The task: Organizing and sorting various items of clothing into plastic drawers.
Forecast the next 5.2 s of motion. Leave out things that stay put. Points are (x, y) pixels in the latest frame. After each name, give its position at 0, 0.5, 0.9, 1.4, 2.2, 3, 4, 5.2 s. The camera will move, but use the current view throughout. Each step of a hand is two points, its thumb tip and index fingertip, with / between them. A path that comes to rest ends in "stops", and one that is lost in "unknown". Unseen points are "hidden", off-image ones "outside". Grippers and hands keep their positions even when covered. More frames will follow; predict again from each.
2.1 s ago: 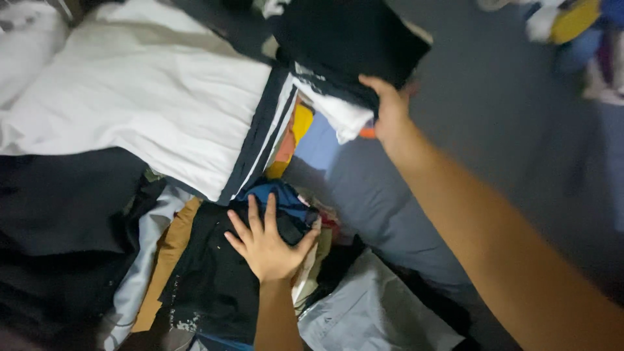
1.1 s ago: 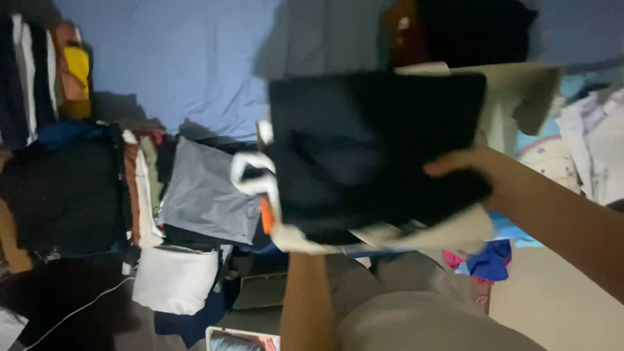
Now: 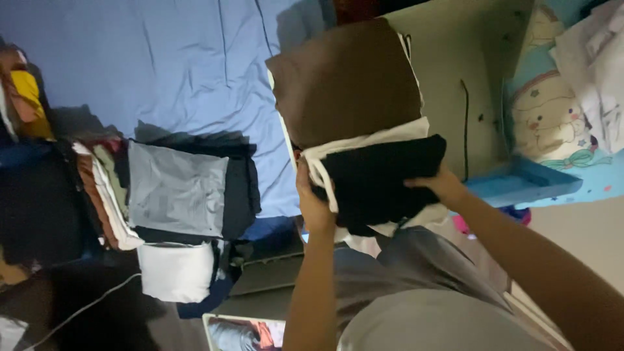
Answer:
folded black garment: (380, 183) (390, 174) (384, 181) (379, 179) (349, 195) (343, 180) hidden (277, 216)
folded cream garment: (366, 138) (379, 137) (377, 151) (369, 151) (356, 154) (405, 195) (296, 253) (352, 244)
folded white garment: hidden hidden hidden hidden hidden (406, 147) (371, 173) (390, 173)
left hand: (327, 188)/(301, 164) (375, 249)/(381, 195) (358, 226)/(367, 188) (357, 245)/(367, 206) (410, 217)/(368, 188) (373, 205)/(370, 196) (256, 286)/(254, 271) (319, 248)/(311, 235)
right hand: (406, 187)/(415, 164) (398, 232)/(367, 225) (387, 227)/(356, 224) (392, 247)/(367, 228) (393, 199)/(411, 175) (437, 172)/(451, 153) (414, 184)/(421, 160) (417, 188)/(426, 166)

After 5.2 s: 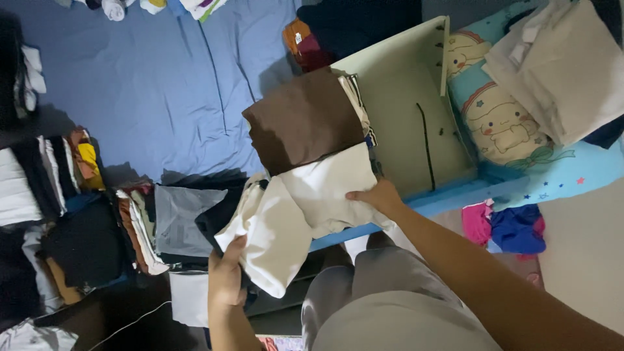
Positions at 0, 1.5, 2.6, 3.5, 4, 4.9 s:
folded black garment: (218, 218) (335, 195) hidden hidden hidden hidden
folded cream garment: (273, 237) (451, 223) hidden hidden hidden hidden
folded white garment: (330, 187) (435, 142) (347, 197) (351, 203) (336, 187) (336, 187)
left hand: (242, 238)/(245, 233) (317, 211)/(289, 207) (302, 200)/(286, 198) (347, 240)/(343, 196) (343, 220)/(326, 183) (303, 144)/(283, 128)
right hand: (348, 198)/(364, 181) (464, 171)/(476, 144) (375, 200)/(395, 165) (379, 230)/(354, 202) (370, 215)/(351, 190) (311, 141)/(307, 116)

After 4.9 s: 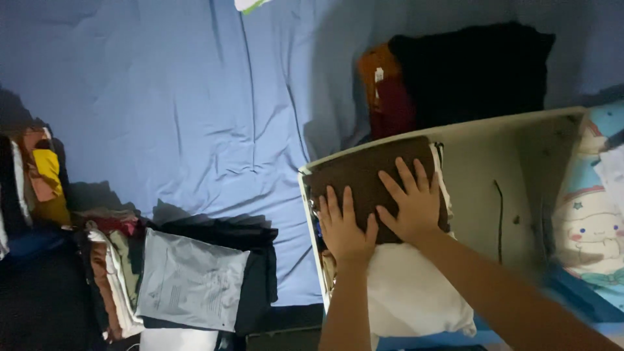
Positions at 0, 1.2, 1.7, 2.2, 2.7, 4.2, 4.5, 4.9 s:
black and blue folded shorts: (41, 288) (41, 288) (41, 288) (41, 288) (127, 314) outside outside outside
black floral and brown shorts bundle: (102, 288) (102, 288) (102, 288) (102, 288) (211, 295) hidden hidden hidden
cream shorts with yellow waistband: (119, 288) (119, 288) (119, 288) (119, 288) (189, 323) hidden hidden outside
olive and pink shorts bundle: (126, 263) (126, 263) (126, 263) (126, 263) (223, 307) hidden hidden outside
left hand: (371, 213)/(347, 186) outside outside (293, 329)/(283, 325) (226, 330)/(237, 313) unknown
right hand: (380, 207)/(382, 172) outside/(301, 335) outside (241, 294)/(248, 258) (243, 221)/(264, 200) (208, 253)/(207, 240) (274, 270)/(271, 269) (337, 296)/(332, 300)

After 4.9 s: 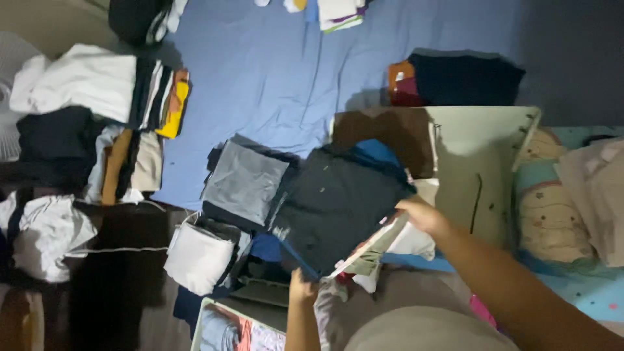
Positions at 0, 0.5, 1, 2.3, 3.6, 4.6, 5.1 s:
black and blue folded shorts: (341, 207) (385, 197) (399, 197) (395, 177) (407, 118) (513, 123) (477, 131)
black floral and brown shorts bundle: hidden hidden hidden hidden (404, 195) (369, 185) (378, 179)
cream shorts with yellow waistband: (375, 241) hidden hidden hidden (454, 242) (421, 203) (438, 189)
olive and pink shorts bundle: (375, 253) (414, 240) hidden (405, 234) (430, 239) (398, 235) hidden
left hand: (312, 259)/(314, 249) (327, 246)/(338, 242) (353, 247)/(350, 235) (350, 227)/(332, 210) (359, 243)/(345, 224) (337, 213)/(327, 213) unknown
right hand: (395, 202)/(391, 207) (434, 196)/(428, 191) (419, 230)/(397, 211) (398, 233)/(369, 198) (433, 142)/(437, 117) (538, 111)/(539, 112) (469, 161)/(457, 151)

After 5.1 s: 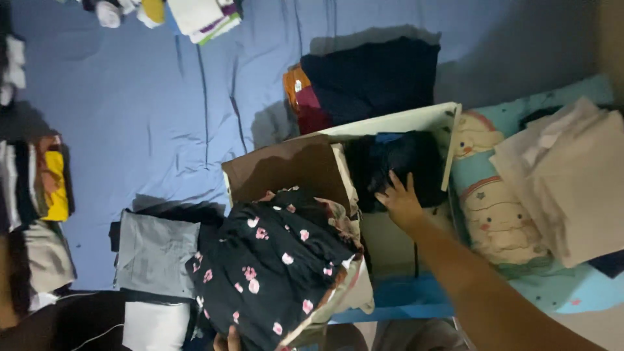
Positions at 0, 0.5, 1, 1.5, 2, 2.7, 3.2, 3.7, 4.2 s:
black and blue folded shorts: (395, 168) (391, 170) (436, 190) stops
black floral and brown shorts bundle: (284, 256) (289, 255) (295, 255) (301, 272) (305, 266) (304, 265) (304, 283) (292, 261) (295, 261)
cream shorts with yellow waistband: (325, 287) (334, 287) (346, 287) (308, 326) (317, 311) (314, 310) (308, 291) (302, 272) (309, 289)
olive and pink shorts bundle: hidden hidden hidden (332, 324) (348, 315) (344, 313) (324, 331) (344, 290) (346, 308)
right hand: (389, 203)/(376, 193) (369, 212)/(373, 199) (358, 213)/(355, 190) (327, 319)/(288, 295) (310, 293)/(300, 275) (323, 289)/(290, 273) (336, 335)/(295, 303) (308, 264)/(305, 236) (311, 276)/(317, 242)

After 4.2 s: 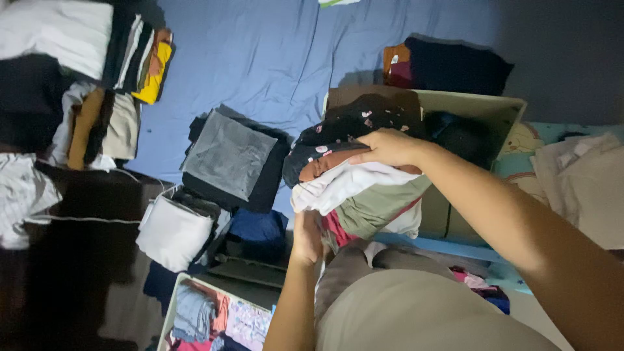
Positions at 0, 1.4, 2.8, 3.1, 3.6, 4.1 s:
black floral and brown shorts bundle: (346, 141) (407, 88) (428, 203) (427, 204) (451, 216) (451, 216)
cream shorts with yellow waistband: (346, 185) (335, 183) (296, 201) (298, 198) (347, 189) (331, 149)
olive and pink shorts bundle: (372, 208) (366, 223) (330, 242) (333, 239) (351, 245) (351, 219)
left hand: (301, 203)/(316, 191) (305, 208)/(305, 208) (261, 233)/(262, 231) (262, 233)/(263, 228) (289, 218)/(301, 208) (270, 227)/(296, 218)
right hand: (353, 164)/(356, 148) (447, 104)/(438, 98) (405, 231)/(399, 217) (395, 230)/(383, 222) (357, 227)/(326, 202) (360, 143)/(353, 138)

